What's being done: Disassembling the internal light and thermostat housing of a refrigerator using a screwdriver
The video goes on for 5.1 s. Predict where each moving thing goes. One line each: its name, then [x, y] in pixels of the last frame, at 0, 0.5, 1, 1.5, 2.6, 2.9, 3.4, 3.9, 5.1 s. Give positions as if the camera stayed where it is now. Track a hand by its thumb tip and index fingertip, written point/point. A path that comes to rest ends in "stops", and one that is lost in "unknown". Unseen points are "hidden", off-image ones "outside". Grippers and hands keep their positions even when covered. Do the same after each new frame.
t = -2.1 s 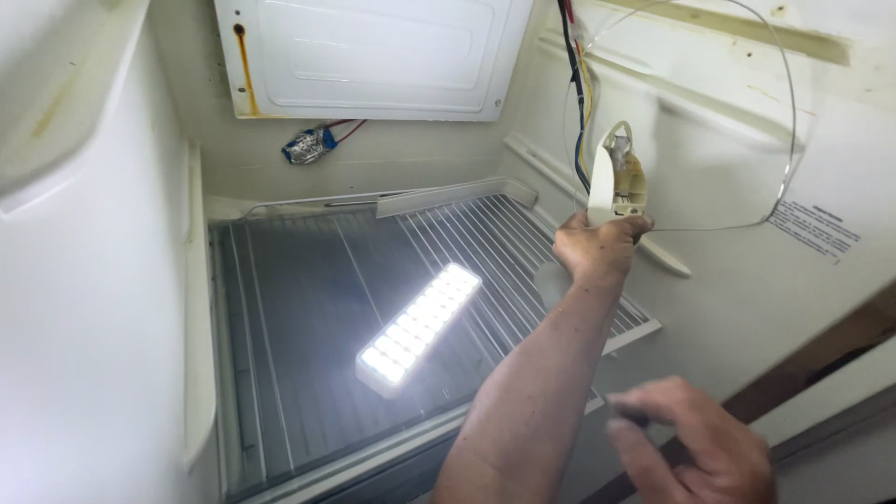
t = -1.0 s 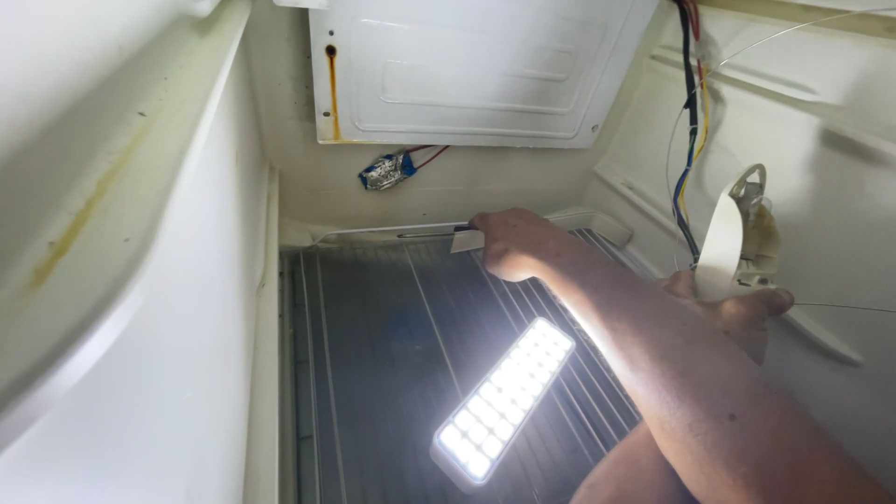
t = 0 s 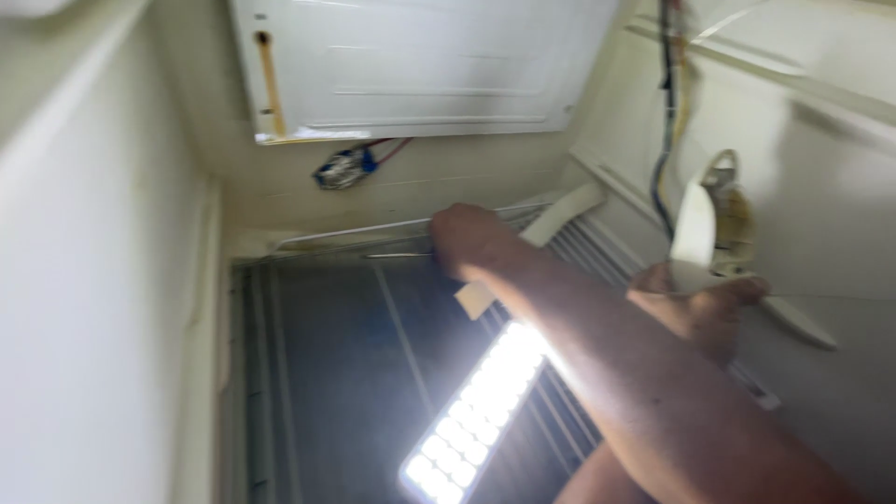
cream plastic light and thermostat housing: [711, 238] [705, 222] [717, 256] [719, 253] [713, 257] stops
red and black screwdriver: [430, 253] [691, 336] outside outside outside outside outside outside outside
long white plastic trim strip: [539, 232] [511, 267] stops
left hand: [683, 258]/[650, 248] [687, 295]/[674, 285] [763, 310]/[721, 301] [761, 312]/[717, 309] [758, 315]/[711, 317] [756, 314]/[711, 315] [755, 316]/[717, 313] stops
right hand: [447, 252]/[449, 250] [603, 315]/[621, 282] outside outside outside outside [888, 389]/outside [895, 392]/outside [894, 352]/outside

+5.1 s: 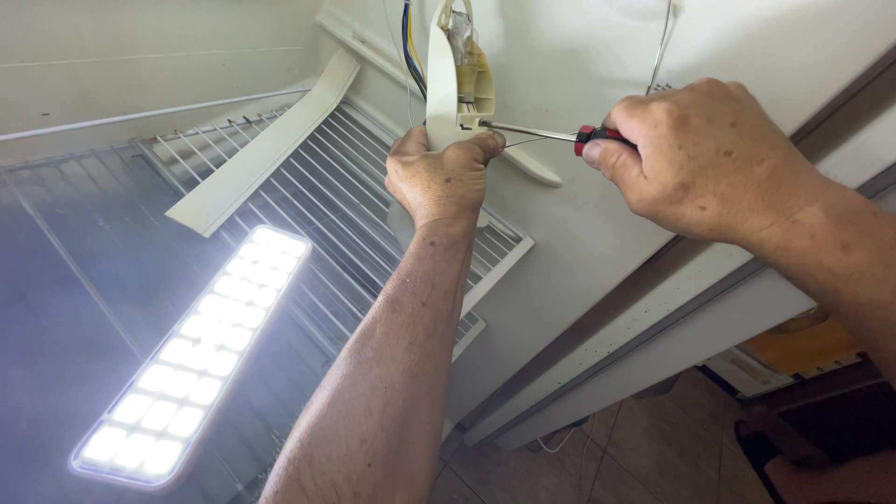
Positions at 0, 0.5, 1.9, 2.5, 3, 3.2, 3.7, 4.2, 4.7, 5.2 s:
right hand: [590, 145]/[646, 161] [591, 155]/[639, 140] [576, 153]/[611, 156] [576, 135]/[611, 177] [572, 167]/[614, 161] [575, 152]/[625, 167] [573, 133]/[595, 177] [583, 166]/[630, 151] [578, 148]/[644, 163] [583, 166]/[618, 156]

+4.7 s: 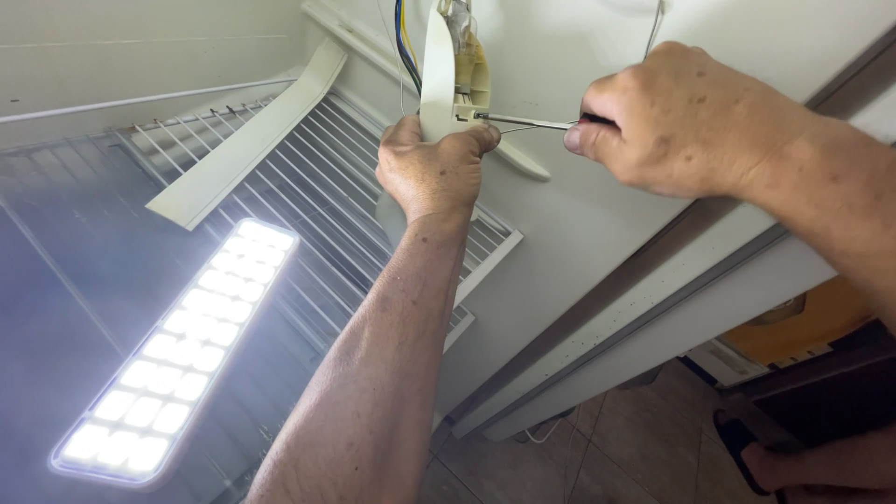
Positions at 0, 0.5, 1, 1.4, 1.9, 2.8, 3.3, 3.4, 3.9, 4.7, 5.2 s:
red and black screwdriver: [587, 127] [583, 125] [582, 126] [581, 131] [574, 135] [582, 135] [593, 131] [592, 133] [585, 130] [584, 135] [606, 128]
right hand: [566, 139]/[631, 155] [571, 158]/[605, 148] [573, 126]/[634, 148] [563, 158]/[604, 149] [554, 125]/[613, 164] [553, 119]/[592, 156] [561, 146]/[598, 163] [562, 156]/[601, 161] [563, 119]/[600, 152] [553, 109]/[585, 158] [581, 96]/[598, 146]

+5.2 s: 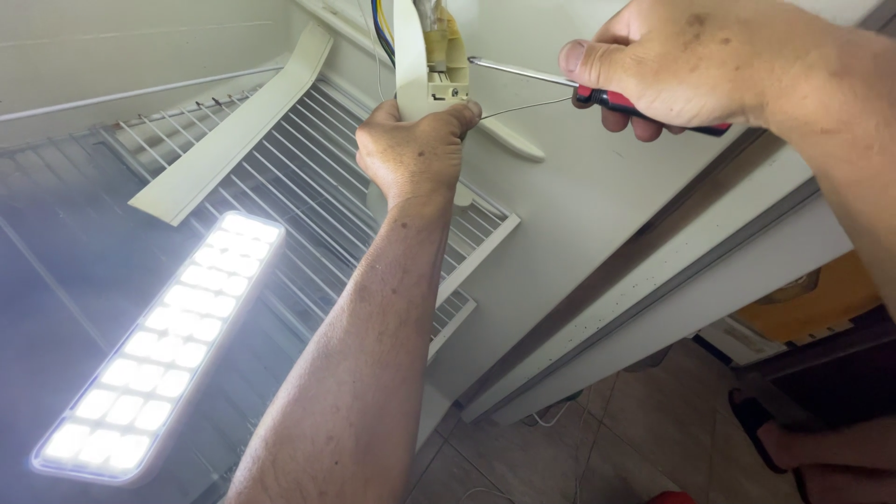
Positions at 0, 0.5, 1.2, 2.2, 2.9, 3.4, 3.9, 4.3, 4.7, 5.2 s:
red and black screwdriver: [591, 92] [539, 140] [507, 144] [492, 154] [499, 154] [486, 152] [494, 146] stops
left hand: [476, 109]/[447, 109] [459, 79]/[436, 91] [401, 59]/[437, 74] [465, 51]/[454, 94] [478, 72]/[463, 94] [475, 80]/[463, 104] [479, 63]/[469, 96] [459, 79]/[453, 108] [454, 86]/[448, 115] [462, 73]/[459, 117]
right hand: [561, 59]/[583, 113] [491, 152]/[503, 143] [456, 156]/[472, 134] [448, 173]/[462, 140] [453, 172]/[465, 138] [446, 160]/[454, 137] [451, 153]/[458, 133] [446, 150]/[453, 135] [450, 145]/[455, 133] [455, 146]/[459, 134]

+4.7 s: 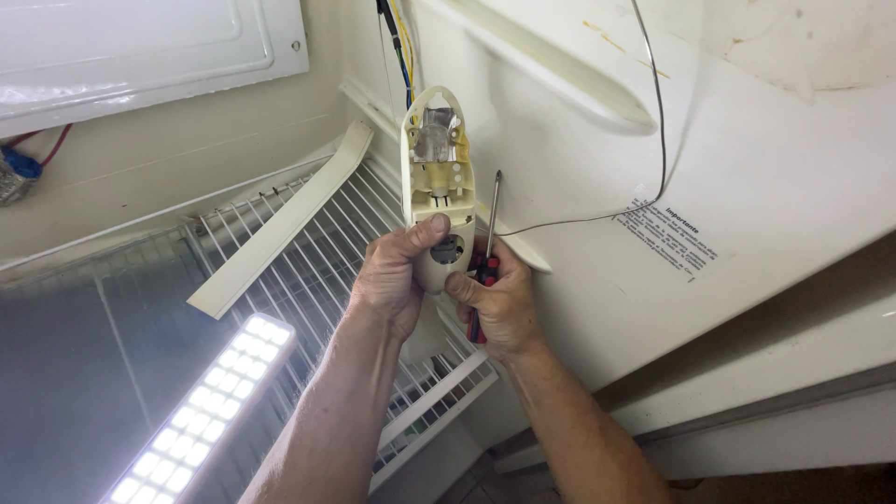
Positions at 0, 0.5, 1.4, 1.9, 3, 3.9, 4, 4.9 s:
red and black screwdriver: [486, 263] [491, 264] [493, 262] [489, 262] [486, 259] [487, 260] [487, 261] [516, 309]
left hand: [449, 217]/[449, 234] [452, 211]/[456, 240] [453, 208]/[455, 231] [446, 210]/[444, 233] [434, 199]/[445, 227] [479, 257]/[451, 238] [477, 257]/[449, 236] [483, 271]/[452, 236]
right hand: [441, 271]/[458, 247] [449, 268]/[463, 246] [449, 270]/[464, 250] [448, 265]/[460, 248] [447, 262]/[459, 246] [448, 253]/[457, 243] [447, 256]/[456, 246] [482, 329]/[495, 293]

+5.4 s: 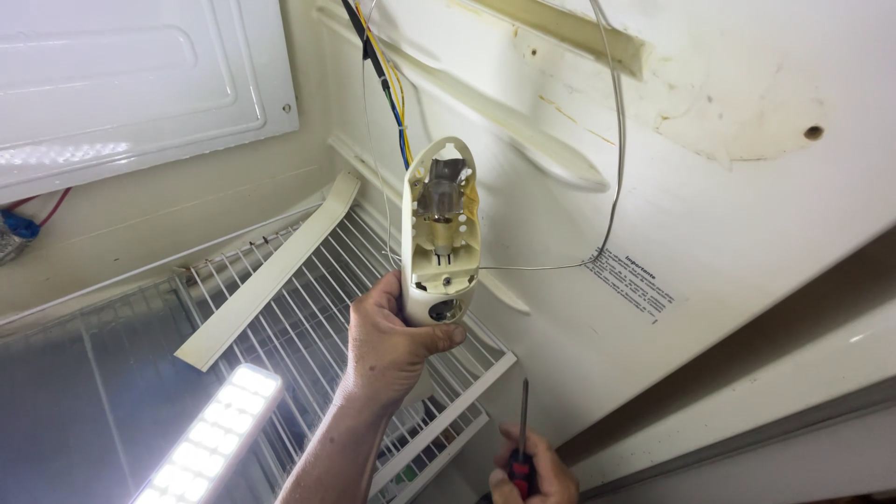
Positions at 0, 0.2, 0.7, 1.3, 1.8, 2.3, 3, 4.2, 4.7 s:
cream plastic light and thermostat housing: [441, 241] [448, 241] [443, 239] [434, 242] [444, 258] [450, 284] [462, 278] [479, 255] [459, 245]
red and black screwdriver: [521, 465] [513, 470] [512, 364] [474, 315] [472, 322] [463, 343] [455, 394] [461, 380] [460, 354]
left hand: [468, 339]/[443, 282] [469, 341]/[444, 284] [465, 342]/[447, 294] [461, 343]/[441, 292] [464, 342]/[443, 292] [453, 332]/[434, 287] [452, 327]/[426, 294] [435, 335]/[422, 296] [446, 338]/[424, 303]
right hand: [499, 468]/[503, 426] [492, 480]/[494, 437] [477, 368]/[492, 328] [439, 326]/[446, 298] [446, 333]/[434, 302] [430, 328]/[438, 320] [446, 352]/[448, 343] [443, 343]/[440, 320] [439, 332]/[432, 295]

